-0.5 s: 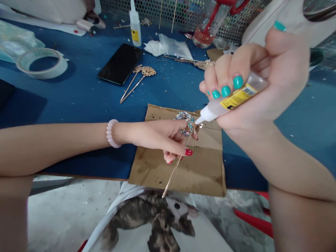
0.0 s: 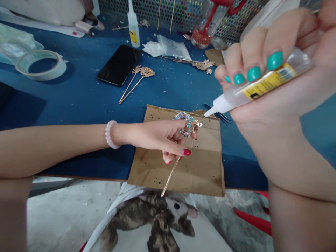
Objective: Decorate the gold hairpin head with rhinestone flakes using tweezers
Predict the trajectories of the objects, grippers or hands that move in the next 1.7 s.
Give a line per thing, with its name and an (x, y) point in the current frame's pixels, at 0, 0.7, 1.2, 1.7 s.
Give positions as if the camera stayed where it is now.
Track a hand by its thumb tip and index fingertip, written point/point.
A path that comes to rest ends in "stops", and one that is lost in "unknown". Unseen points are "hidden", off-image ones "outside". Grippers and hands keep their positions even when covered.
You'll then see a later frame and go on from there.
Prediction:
glue bottle with yellow label: (261, 85) (256, 76) (253, 76) (254, 81)

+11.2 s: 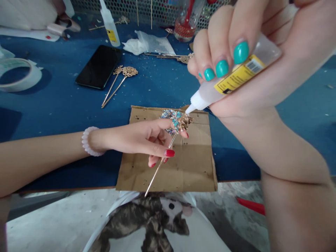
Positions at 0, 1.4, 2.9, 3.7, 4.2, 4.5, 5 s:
gold hairpin with rhinestone head: (169, 148) (168, 144) (172, 117) (168, 146) stops
glue bottle with yellow label: (236, 77) hidden (168, 142) (182, 146) (217, 125) (241, 111) (212, 102)
left hand: (175, 155)/(189, 140) (180, 146)/(185, 128) (180, 129)/(181, 126) (179, 143)/(187, 135) (180, 144)/(188, 133) (180, 144)/(187, 132) (179, 141)/(186, 126)

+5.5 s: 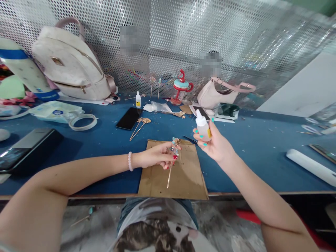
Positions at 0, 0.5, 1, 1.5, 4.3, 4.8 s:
gold hairpin with rhinestone head: (172, 162) (172, 162) (172, 162) (171, 161) (140, 115) (146, 119)
glue bottle with yellow label: (203, 127) (211, 115) (200, 126) (196, 133) (212, 123) (212, 123)
left hand: (178, 156)/(181, 152) (177, 155)/(180, 152) (177, 156)/(181, 152) (177, 156)/(181, 150) (144, 109)/(145, 110) (151, 114)/(151, 115)
right hand: (205, 114)/(197, 125) (215, 117)/(208, 109) (201, 123)/(195, 121) (195, 127)/(191, 126) (210, 121)/(210, 120) unknown

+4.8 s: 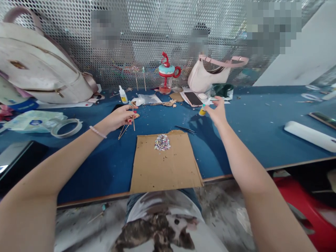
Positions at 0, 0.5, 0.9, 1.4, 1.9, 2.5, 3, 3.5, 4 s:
gold hairpin with rhinestone head: (133, 114) (145, 127) (157, 161) (162, 171) (164, 171) (167, 170) (163, 168) (163, 173) (158, 170)
metal tweezers: (185, 129) (185, 129) (185, 129) (184, 128) (187, 121) (176, 126) (179, 125) (178, 129) (169, 136)
left hand: (137, 109)/(139, 110) (150, 126)/(153, 120) (163, 161)/(168, 155) (167, 175)/(170, 166) (169, 172)/(168, 160) (166, 176)/(167, 176) (163, 173)/(164, 173) (158, 184)/(167, 180) (152, 181)/(151, 181)

